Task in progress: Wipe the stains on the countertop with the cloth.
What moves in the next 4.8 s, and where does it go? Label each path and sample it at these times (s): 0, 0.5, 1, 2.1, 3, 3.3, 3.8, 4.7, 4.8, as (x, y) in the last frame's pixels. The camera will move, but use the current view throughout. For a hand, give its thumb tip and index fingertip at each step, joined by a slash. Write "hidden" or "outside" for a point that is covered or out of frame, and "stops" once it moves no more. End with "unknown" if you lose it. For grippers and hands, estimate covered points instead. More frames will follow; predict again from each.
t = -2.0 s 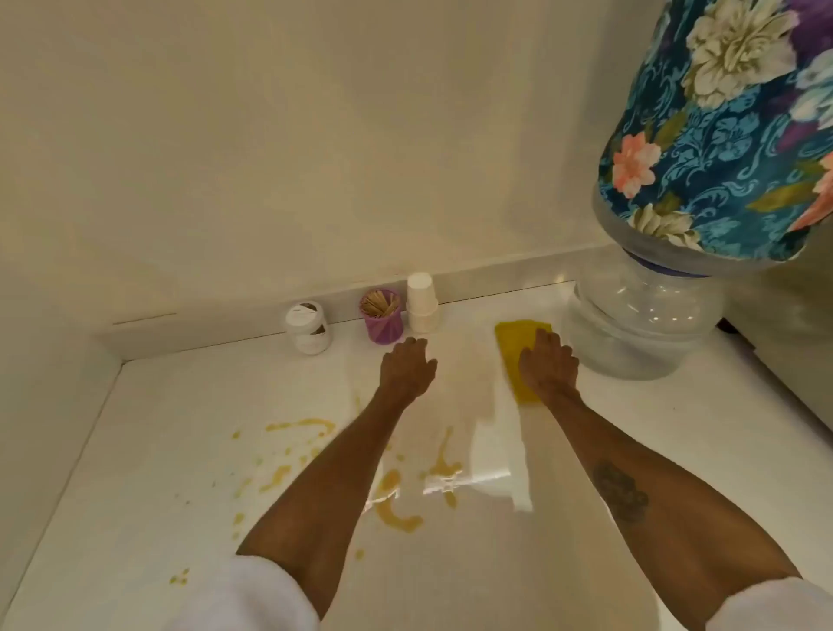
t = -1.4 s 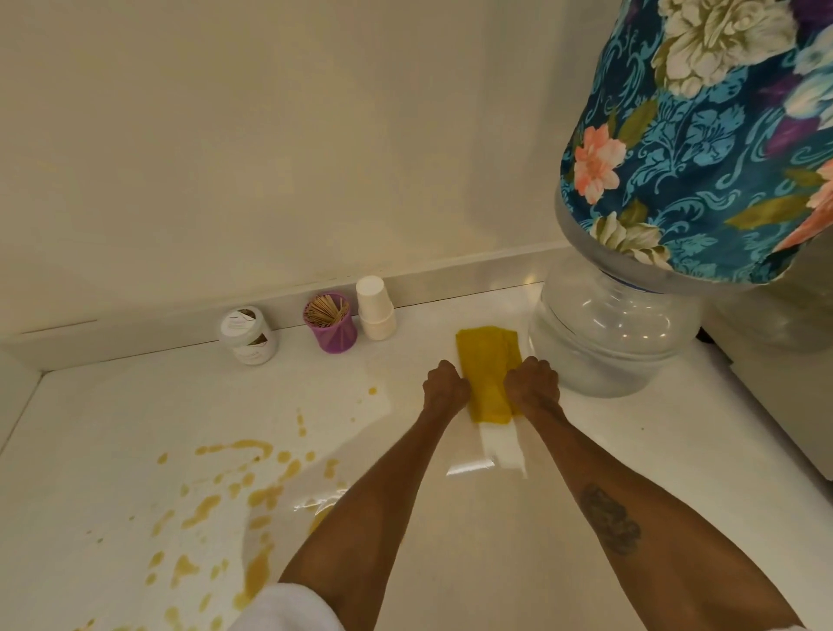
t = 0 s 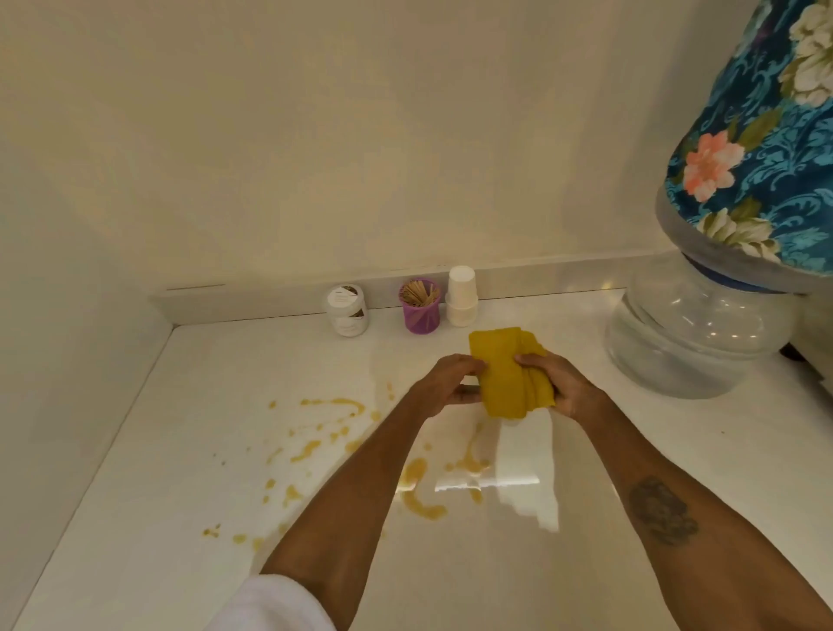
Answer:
yellow cloth: (509, 372) (481, 363) (443, 387) (281, 412) (285, 503) (262, 463) (335, 470) (281, 546) (298, 599)
left hand: (485, 366)/(483, 365) (216, 426)/(209, 420) (153, 481)/(141, 462) (153, 487)/(149, 460) (151, 485)/(149, 458) (152, 485)/(149, 458) stops
right hand: (515, 359)/(512, 352) (483, 373)/(481, 356) (433, 363)/(445, 350) (255, 424)/(255, 396) (282, 528)/(251, 513) (234, 500)/(215, 468) (309, 480)/(309, 440) (253, 586)/(251, 537) (266, 630)/(261, 574)

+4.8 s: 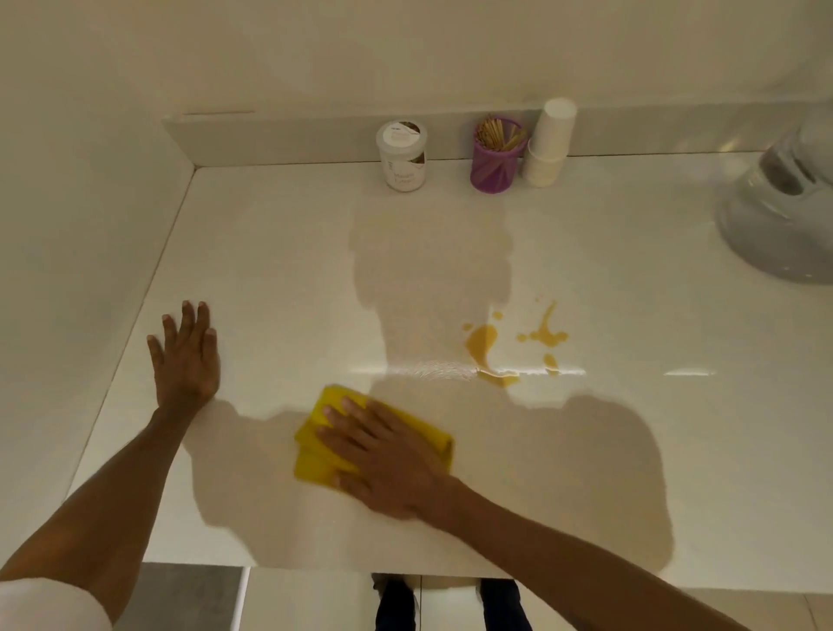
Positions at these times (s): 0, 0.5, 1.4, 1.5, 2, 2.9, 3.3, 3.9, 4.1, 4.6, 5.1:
yellow cloth: (371, 445) (439, 333) (506, 421) (566, 379) (517, 387) (635, 352) (533, 371) (565, 242) (502, 238) (388, 257) (373, 339)
left hand: (208, 333)/(198, 309) (258, 315)/(251, 288) (313, 317)/(308, 290) (313, 317)/(308, 290) (315, 317)/(310, 290) (316, 314)/(311, 289) (315, 314)/(311, 289) (312, 313)/(311, 288) (310, 312)/(310, 286) (307, 314)/(305, 286) (302, 316)/(303, 290)
right hand: (340, 468)/(330, 420) (403, 345)/(408, 305) (466, 421)/(469, 378) (531, 363)/(545, 326) (483, 388)/(484, 351) (595, 341)/(598, 303) (508, 386)/(505, 342) (528, 238)/(544, 209) (465, 233)/(480, 205) (357, 266)/(360, 232) (340, 359)/(338, 320)

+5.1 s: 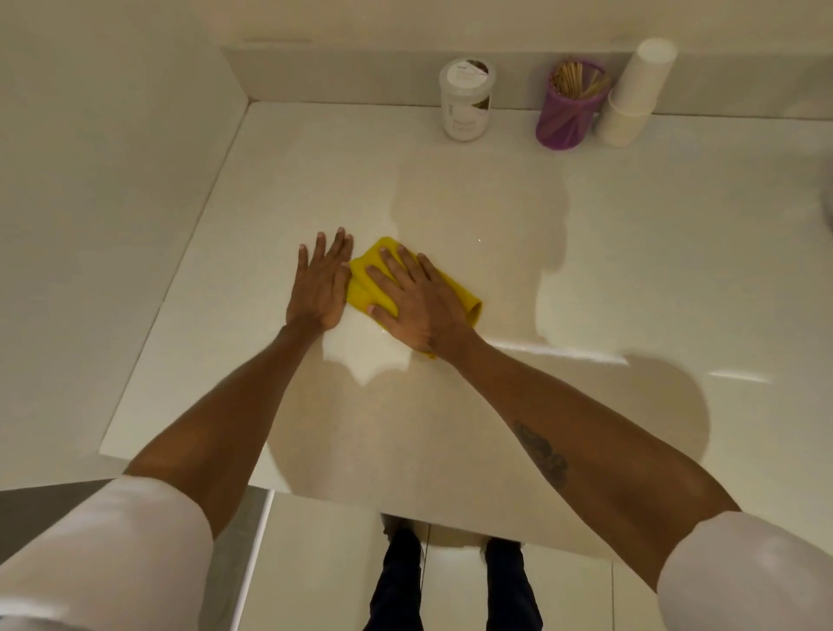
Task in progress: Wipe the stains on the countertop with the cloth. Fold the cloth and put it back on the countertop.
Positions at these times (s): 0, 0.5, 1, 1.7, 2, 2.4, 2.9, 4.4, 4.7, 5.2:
yellow cloth: (410, 294) (413, 389) (672, 343) (633, 434) (711, 343) (679, 421) (645, 237) (444, 286) (434, 282) (434, 237)
left hand: (341, 263)/(344, 237) (346, 268)/(346, 240) (344, 265)/(344, 238) (348, 269)/(348, 244) (347, 267)/(347, 244) (351, 267)/(348, 240) (348, 263)/(346, 240) (329, 268)/(337, 250) (340, 260)/(341, 239) (346, 194)/(390, 213)
right hand: (375, 309)/(377, 271) (378, 411)/(378, 365) (621, 327)/(637, 287) (590, 418)/(611, 375) (660, 321)/(689, 291) (640, 404)/(652, 358) (609, 229)/(633, 198) (432, 331)/(428, 319) (408, 276)/(420, 276) (447, 205)/(423, 207)

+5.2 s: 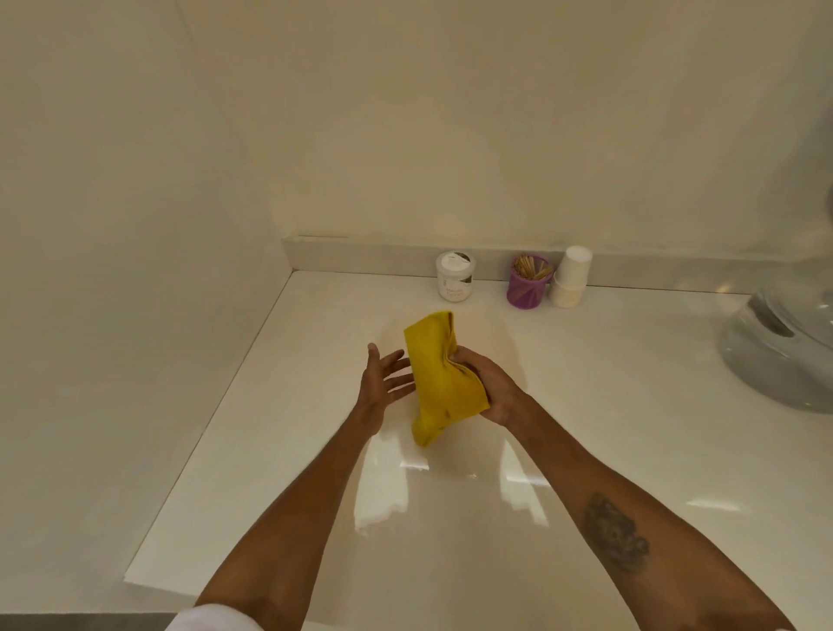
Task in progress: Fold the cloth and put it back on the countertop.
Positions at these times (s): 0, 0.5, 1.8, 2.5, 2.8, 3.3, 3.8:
yellow cloth: (440, 376) (438, 333) (505, 344) (535, 328) (561, 346) (671, 355) (685, 355)
left hand: (376, 345)/(404, 357) (399, 346)/(422, 357) (488, 369)/(481, 329) (495, 338)/(489, 340) (518, 304)/(539, 333) (620, 307)/(641, 336) (657, 312)/(649, 341)
right hand: (448, 354)/(432, 355) (468, 313)/(454, 313) (536, 328)/(505, 323) (565, 310)/(544, 306) (611, 323)/(572, 324) (695, 320)/(666, 333) (701, 330)/(714, 330)

